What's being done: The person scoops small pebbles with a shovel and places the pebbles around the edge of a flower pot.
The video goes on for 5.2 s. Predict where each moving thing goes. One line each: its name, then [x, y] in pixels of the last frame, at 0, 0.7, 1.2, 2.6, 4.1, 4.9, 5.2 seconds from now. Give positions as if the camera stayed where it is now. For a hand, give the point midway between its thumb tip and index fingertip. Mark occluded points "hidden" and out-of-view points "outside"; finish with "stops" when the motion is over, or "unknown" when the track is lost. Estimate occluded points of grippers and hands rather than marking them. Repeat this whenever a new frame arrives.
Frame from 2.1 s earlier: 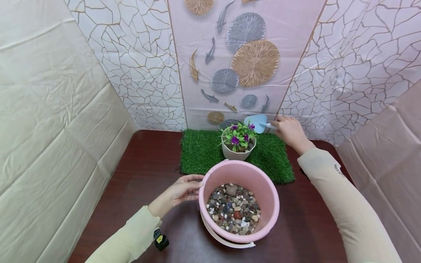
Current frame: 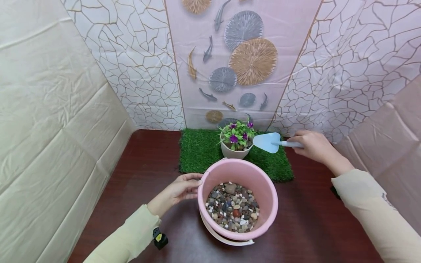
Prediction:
light blue garden shovel: [273, 143] [253, 172] [248, 186] [241, 200] [228, 194] [234, 188] [236, 185]
scoop of small pebbles: hidden hidden hidden hidden [213, 197] [217, 190] [221, 186]
right hand: [294, 145] [278, 170] [266, 182] [257, 195] [247, 191] [252, 185] [257, 181]

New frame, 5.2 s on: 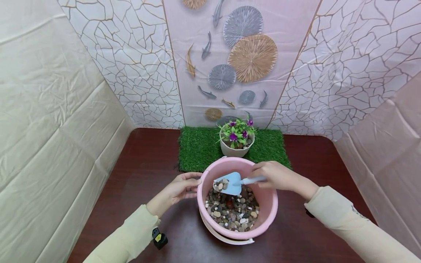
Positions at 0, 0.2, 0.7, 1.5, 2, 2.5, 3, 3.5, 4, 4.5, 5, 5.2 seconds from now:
light blue garden shovel: [236, 183] [239, 179] [245, 172] [246, 154] [244, 151] [245, 151] [242, 152] [246, 154] [244, 151] [241, 148] stops
scoop of small pebbles: [221, 185] [224, 180] [229, 172] [232, 152] [231, 147] [232, 148] [229, 150] [232, 153] [230, 147] [230, 144] stops
right hand: [257, 180] [260, 177] [266, 171] [267, 156] [261, 153] [262, 152] [258, 156] [263, 158] [259, 155] [255, 151] [252, 148] [251, 147]

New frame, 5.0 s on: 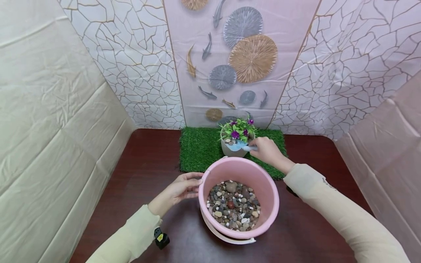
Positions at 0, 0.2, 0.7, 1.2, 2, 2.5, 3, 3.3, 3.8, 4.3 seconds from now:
light blue garden shovel: [241, 146] [241, 147] [241, 145] [241, 143] [242, 145] [244, 145] [244, 150] [245, 157] [242, 166] [244, 179]
right hand: [253, 148] [251, 147] [251, 144] [251, 143] [255, 144] [258, 144] [264, 151] [264, 158] [265, 166] [268, 176]

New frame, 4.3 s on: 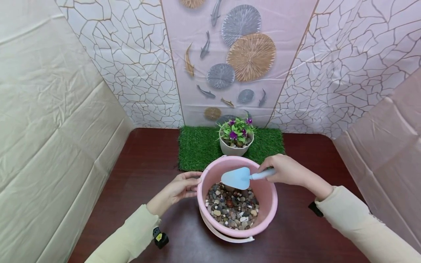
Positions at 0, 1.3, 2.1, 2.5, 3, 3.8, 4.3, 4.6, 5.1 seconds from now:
light blue garden shovel: [243, 178] [232, 200] [228, 198] [227, 197] [228, 193] [237, 181] [242, 171] [246, 166] [249, 157]
scoop of small pebbles: hidden hidden [211, 201] [210, 199] [210, 196] [218, 181] [223, 171] [226, 166] [231, 155]
right hand: [266, 175] [253, 198] [246, 195] [248, 191] [250, 188] [262, 177] [265, 170] [268, 165] [272, 156]

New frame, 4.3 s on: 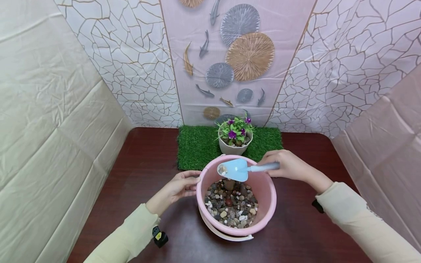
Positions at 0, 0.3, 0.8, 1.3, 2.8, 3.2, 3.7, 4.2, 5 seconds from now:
light blue garden shovel: [241, 169] [245, 165] [248, 156] [254, 146] [266, 140] [262, 143] [260, 136] [260, 129] [265, 128]
scoop of small pebbles: [222, 170] [226, 165] [231, 154] [237, 144] [252, 137] [248, 141] hidden hidden hidden
right hand: [264, 169] [267, 164] [271, 155] [277, 147] [283, 142] [279, 145] [275, 139] [275, 134] [281, 132]

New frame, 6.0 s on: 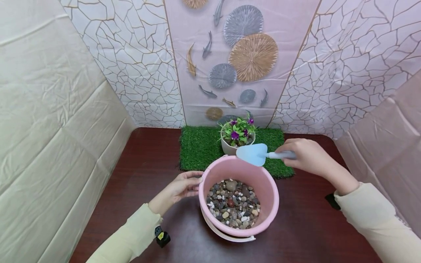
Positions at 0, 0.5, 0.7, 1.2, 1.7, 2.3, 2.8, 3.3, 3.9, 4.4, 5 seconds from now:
light blue garden shovel: [259, 155] [249, 171] [247, 178] [237, 194] [230, 201] [229, 200] [226, 198] [228, 193] [238, 180] [254, 164] [270, 150]
scoop of small pebbles: hidden hidden hidden hidden hidden hidden [213, 205] [213, 197] [221, 181] [237, 163] [252, 147]
right hand: [283, 156] [273, 172] [267, 179] [258, 190] [249, 197] [246, 198] [246, 194] [250, 189] [264, 177] [278, 164] [293, 151]

